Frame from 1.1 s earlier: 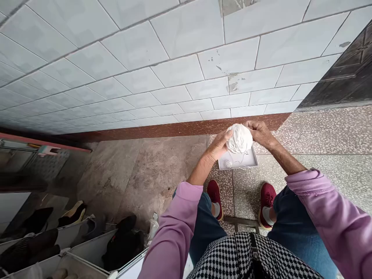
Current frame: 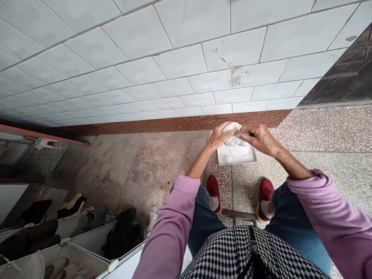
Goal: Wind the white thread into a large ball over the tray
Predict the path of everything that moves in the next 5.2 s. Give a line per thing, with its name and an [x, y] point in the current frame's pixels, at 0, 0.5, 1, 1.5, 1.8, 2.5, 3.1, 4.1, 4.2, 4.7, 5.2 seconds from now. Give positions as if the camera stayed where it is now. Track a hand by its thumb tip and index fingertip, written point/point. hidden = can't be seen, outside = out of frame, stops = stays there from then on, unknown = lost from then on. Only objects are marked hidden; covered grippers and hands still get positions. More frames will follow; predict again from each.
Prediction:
large ball of white thread: [234, 135] [243, 141] [231, 128] [225, 126] [238, 138] [234, 130] [228, 129] [226, 124] [226, 125] [234, 137] [238, 144]
left hand: [237, 130]/[235, 124] [243, 132]/[247, 133] [228, 120]/[234, 119] [227, 122]/[221, 118] [240, 131]/[240, 130] [227, 118]/[235, 119] [232, 123]/[229, 120] [219, 112]/[226, 115] [220, 113]/[224, 116] [238, 131]/[237, 128] [235, 133]/[242, 135]
right hand: [234, 135]/[244, 142] [243, 123]/[252, 127] [237, 123]/[244, 132] [231, 139]/[238, 147] [241, 127]/[251, 134] [240, 123]/[246, 132] [234, 138]/[242, 145] [235, 131]/[241, 138] [233, 136]/[240, 141] [237, 133]/[250, 139] [240, 127]/[252, 132]

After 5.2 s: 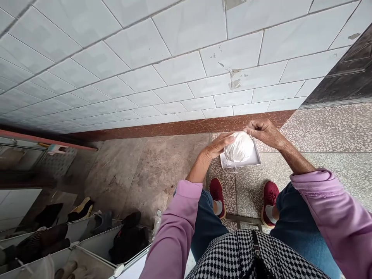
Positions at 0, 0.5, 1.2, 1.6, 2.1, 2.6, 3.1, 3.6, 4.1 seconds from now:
large ball of white thread: [239, 147] [230, 128] [240, 145] [240, 147] [229, 128] [231, 132] [241, 147] [231, 127] [230, 127]
left hand: [235, 137]/[243, 138] [221, 119]/[228, 119] [244, 140]/[245, 134] [236, 137]/[245, 135] [221, 117]/[228, 117] [237, 131]/[232, 122] [240, 137]/[246, 136] [219, 114]/[231, 116] [233, 126]/[227, 120]
right hand: [241, 130]/[253, 135] [238, 135]/[243, 141] [241, 134]/[253, 139] [241, 128]/[252, 134] [240, 133]/[242, 139] [234, 143]/[242, 149] [244, 129]/[254, 133] [235, 142]/[232, 133] [226, 138]/[234, 135]

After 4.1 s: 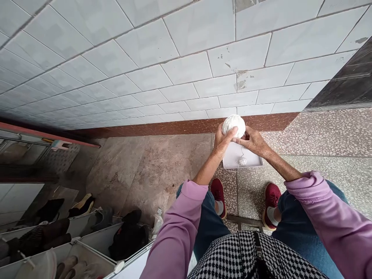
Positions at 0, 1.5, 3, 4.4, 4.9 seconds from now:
large ball of white thread: [234, 127] [248, 146] hidden [239, 142] [243, 136]
left hand: [237, 126]/[231, 120] [249, 143]/[250, 141] unknown
right hand: [230, 138]/[238, 136] [254, 131]/[265, 136] [251, 132]/[261, 139] [248, 137]/[255, 142] [244, 127]/[251, 134]

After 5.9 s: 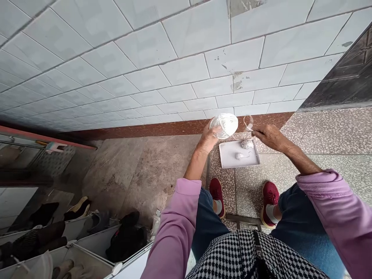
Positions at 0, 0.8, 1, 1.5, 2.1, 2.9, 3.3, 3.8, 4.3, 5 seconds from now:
large ball of white thread: [224, 126] [235, 125] [235, 125] [229, 121] [240, 136] [254, 138] [256, 145] [252, 142] [256, 144] [244, 148]
left hand: [222, 126]/[221, 118] [233, 125]/[231, 115] [237, 129]/[233, 116] [234, 125]/[225, 113] [244, 137]/[239, 125] [253, 147]/[252, 125] [247, 143]/[255, 133] [258, 154]/[255, 128] [250, 143]/[252, 126] [253, 152]/[245, 138]
right hand: [253, 131]/[254, 138] [234, 138]/[231, 130] [248, 120]/[250, 126] [262, 128]/[256, 118] [255, 127]/[253, 131] [266, 124]/[260, 129] [267, 134]/[262, 139] [264, 135]/[261, 142] [263, 125]/[257, 131] [256, 137]/[256, 140]

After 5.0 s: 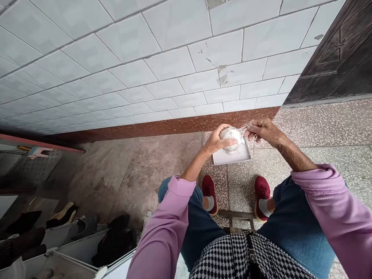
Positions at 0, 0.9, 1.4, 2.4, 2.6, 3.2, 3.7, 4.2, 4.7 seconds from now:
large ball of white thread: [231, 139] [231, 136] [231, 136] [225, 128] [230, 133] [236, 154] [231, 140] [228, 131] [217, 126]
left hand: [238, 142]/[232, 130] [223, 128]/[225, 125] [226, 133]/[229, 130] [222, 129]/[225, 124] [228, 133]/[231, 125] [225, 150]/[241, 141] [231, 139]/[231, 134] [224, 128]/[230, 121] [214, 124]/[217, 119]
right hand: [241, 128]/[242, 132] [230, 147]/[227, 128] [241, 141]/[237, 132] [253, 135]/[255, 135] [245, 132]/[239, 121] [229, 150]/[218, 143] [242, 124]/[246, 129] [238, 143]/[236, 147] [246, 138]/[238, 127]

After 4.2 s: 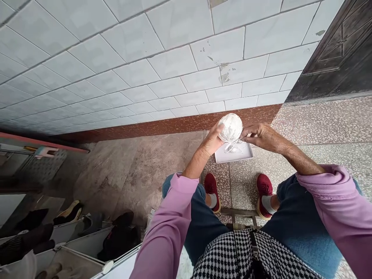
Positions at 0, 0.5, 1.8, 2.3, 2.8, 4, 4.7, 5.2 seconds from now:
large ball of white thread: [230, 128] [219, 123] [233, 143] [222, 128] [209, 120] [207, 120] [221, 125] [194, 106]
left hand: [227, 124]/[232, 118] [216, 121]/[219, 116] [226, 141]/[236, 132] [213, 127]/[224, 119] [203, 114]/[212, 109] [199, 115]/[212, 107] [215, 122]/[226, 115] [183, 98]/[196, 96]
right hand: [240, 139]/[238, 144] [248, 135]/[240, 125] [235, 124]/[237, 129] [238, 125]/[248, 132] [262, 129]/[258, 128] [250, 122]/[252, 128] [231, 128]/[230, 124] [267, 114]/[267, 117]

